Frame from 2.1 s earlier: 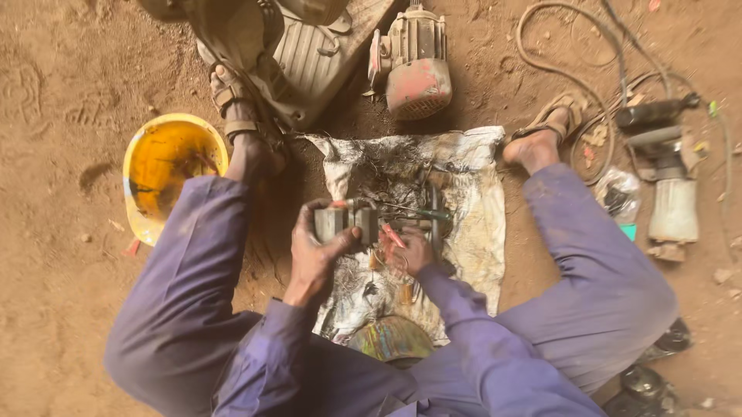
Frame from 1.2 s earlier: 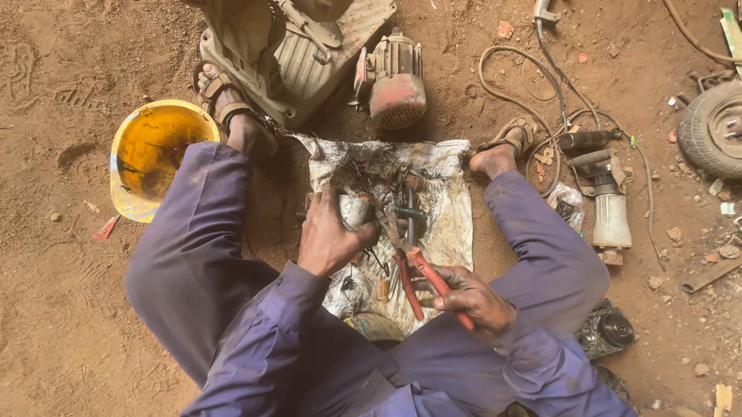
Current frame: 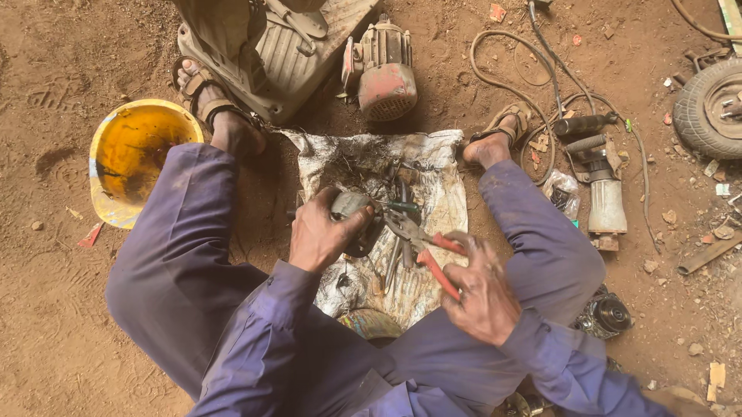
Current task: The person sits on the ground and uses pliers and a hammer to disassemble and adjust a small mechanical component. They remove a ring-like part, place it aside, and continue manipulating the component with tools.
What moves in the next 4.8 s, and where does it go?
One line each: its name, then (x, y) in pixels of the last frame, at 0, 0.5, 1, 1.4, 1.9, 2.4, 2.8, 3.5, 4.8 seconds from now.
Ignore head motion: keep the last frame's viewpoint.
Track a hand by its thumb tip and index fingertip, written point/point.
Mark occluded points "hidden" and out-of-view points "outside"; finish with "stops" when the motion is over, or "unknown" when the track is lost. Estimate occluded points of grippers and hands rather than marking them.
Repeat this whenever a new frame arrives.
grey motor stator with copper windings: (356, 220) (364, 226) (362, 228) (362, 229) (361, 230) (361, 232) (362, 233) (372, 252) (386, 259)
red-handled pliers: (427, 247) (425, 241) (419, 241) (422, 250) (407, 257) (415, 245) (412, 243) (431, 265) (480, 297)
left hand: (366, 212)/(349, 206) (372, 213)/(351, 211) (374, 216)/(351, 217) (373, 220)/(356, 216) (370, 220)/(355, 214) (368, 220)/(352, 215) (370, 223)/(354, 217) (377, 264)/(372, 222) (382, 290)/(381, 255)
right hand: (448, 296)/(446, 285) (463, 275)/(458, 258) (445, 267)/(451, 257) (442, 286)/(420, 253) (411, 292)/(419, 284) (418, 282)/(413, 263) (418, 270)/(418, 258) (444, 295)/(438, 300) (477, 329)/(480, 306)

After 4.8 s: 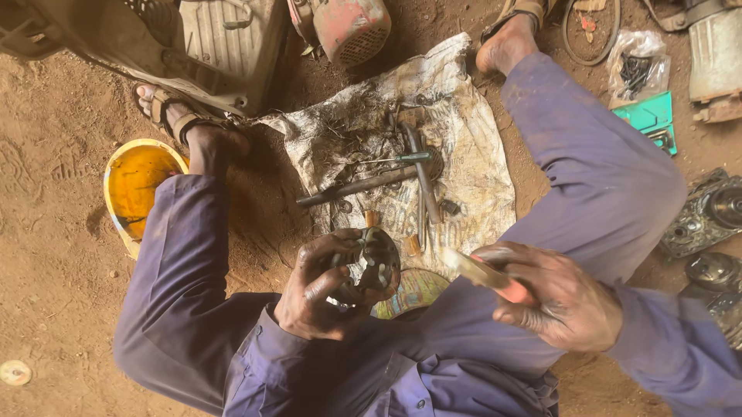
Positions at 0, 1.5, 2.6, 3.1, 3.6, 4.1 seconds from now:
grey motor stator with copper windings: (364, 266) (362, 264) (369, 249) (372, 254) (348, 230) (325, 212)
red-handled pliers: (492, 279) (455, 253) (449, 306) (450, 311) (430, 303) (377, 248)
left hand: (374, 294)/(347, 274) (369, 284)/(359, 241) (378, 278)/(358, 264) (382, 286)/(368, 271) (356, 228)/(353, 231) (298, 194)/(311, 187)
right hand: (490, 320)/(493, 290) (479, 287)/(459, 257) (472, 304)/(449, 312) (462, 296)/(451, 324) (440, 301)/(435, 317) (378, 264)/(385, 254)

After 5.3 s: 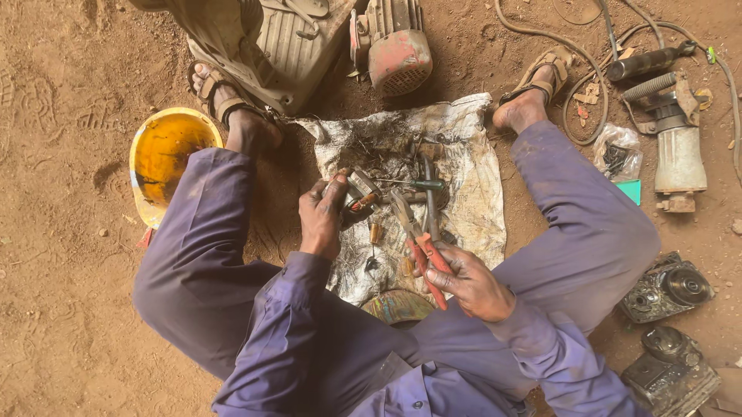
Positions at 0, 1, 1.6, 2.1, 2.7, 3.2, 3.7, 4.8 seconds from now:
grey motor stator with copper windings: (356, 197) (356, 187) (354, 179) (352, 178) (355, 177) (352, 176) (356, 181) (376, 173)
red-handled pliers: (421, 246) (471, 282) (400, 263) (404, 266) (444, 262) (453, 258) (429, 234) (400, 253)
metal hammer with dark handle: (430, 190) (430, 190) (430, 190) (430, 190) (430, 190) (430, 190) (430, 190) (433, 175)
left hand: (340, 178)/(347, 183) (340, 171)/(335, 179) (340, 169)/(329, 174) (337, 168)/(330, 174) (334, 165)/(327, 170) (332, 167)/(326, 174) (340, 183)/(336, 167) (383, 186)/(369, 149)
right hand: (431, 273)/(414, 256) (440, 311)/(431, 296) (399, 275)/(398, 281) (394, 264)/(393, 269) (459, 279)/(446, 255) (475, 285)/(459, 265) (419, 252)/(414, 244) (422, 211)/(442, 195)

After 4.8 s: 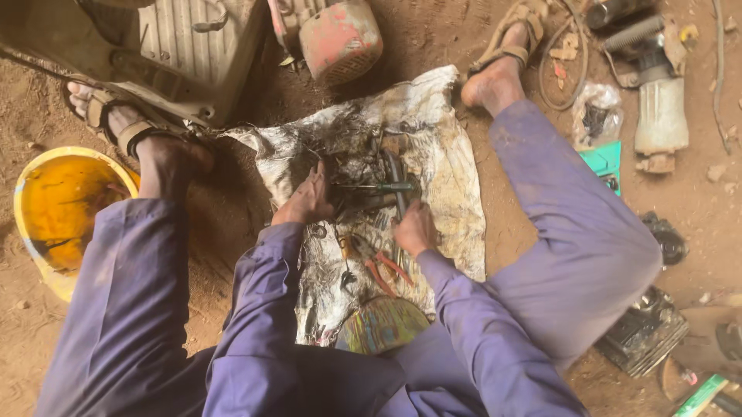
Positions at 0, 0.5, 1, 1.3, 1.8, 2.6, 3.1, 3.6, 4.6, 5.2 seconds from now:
grey motor stator with copper windings: (333, 185) (319, 181) (319, 188) (316, 191) (317, 190) (315, 194) (314, 194) (312, 191) (308, 191) (323, 187)
metal hammer with dark handle: (399, 183) (388, 160) (322, 177) (231, 205) (252, 178) (265, 206) (282, 192) (272, 149) (318, 144) (357, 175)
left hand: (344, 202)/(321, 157) (337, 196)/(314, 164) (310, 179)/(305, 144) (316, 193)/(306, 154) (304, 184)/(309, 159) (328, 218)/(310, 161) (328, 219)/(312, 162) (325, 222)/(313, 161) (323, 224)/(307, 160) (316, 178)/(311, 141)
right hand: (392, 220)/(412, 196) (412, 192)/(411, 195) (389, 195)/(393, 196) (381, 213)/(382, 199) (385, 184)/(398, 176) (354, 208)/(368, 213) (348, 205)/(355, 198) (371, 189)/(372, 208) (374, 184)/(364, 209) (350, 194)/(361, 215)

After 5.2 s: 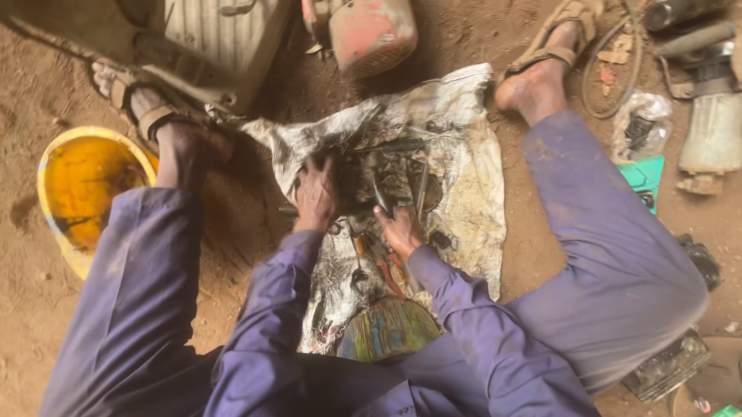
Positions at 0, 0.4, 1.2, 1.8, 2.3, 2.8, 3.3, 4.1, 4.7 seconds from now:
grey motor stator with copper windings: (341, 185) (346, 189) (347, 188) (348, 193) (350, 191) (351, 192) (348, 190) (353, 186) (365, 198)
metal hammer with dark handle: (381, 197) (409, 166) (393, 210) (392, 225) (387, 222) (386, 221) (383, 224) (391, 231) (448, 233)
left hand: (335, 175)/(332, 136) (358, 160)/(331, 152) (354, 158)/(340, 167) (352, 163)/(342, 174) (351, 162)/(335, 169) (348, 157)/(336, 167) (345, 153)/(330, 173) (363, 172)/(336, 155) (360, 183)/(348, 168)
right hand: (369, 196)/(378, 218) (399, 183)/(404, 197) (402, 232)/(414, 235) (388, 231)/(405, 240) (389, 229)/(400, 231) (389, 235)/(398, 233) (380, 236)/(393, 242) (375, 223)/(384, 240) (384, 193)/(387, 178)

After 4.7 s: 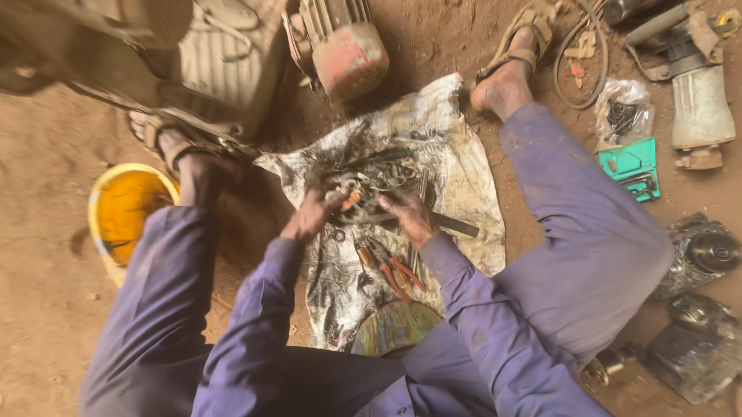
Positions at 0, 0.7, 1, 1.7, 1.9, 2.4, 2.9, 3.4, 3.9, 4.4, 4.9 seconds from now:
grey motor stator with copper windings: (358, 199) (388, 275) (396, 275) (396, 269) (400, 266) (399, 268) (399, 269) (441, 236) (405, 258) (393, 259) (378, 253)
left hand: (350, 184)/(342, 176) (402, 314)/(368, 252) (416, 309)/(358, 241) (415, 303)/(367, 241) (398, 304)/(374, 267) (380, 295)/(393, 272) (384, 297)/(396, 284) (374, 294)/(364, 263) (404, 274)/(387, 230) (403, 271)/(375, 229) (369, 249)/(370, 235)
right hand: (374, 192)/(378, 181) (403, 302)/(388, 242) (412, 304)/(397, 233) (417, 277)/(403, 232) (426, 265)/(411, 226) (423, 260)/(406, 231) (409, 249)/(395, 238) (464, 215)/(441, 215) (418, 246)/(406, 225) (403, 248)/(395, 232) (411, 249)/(393, 237)

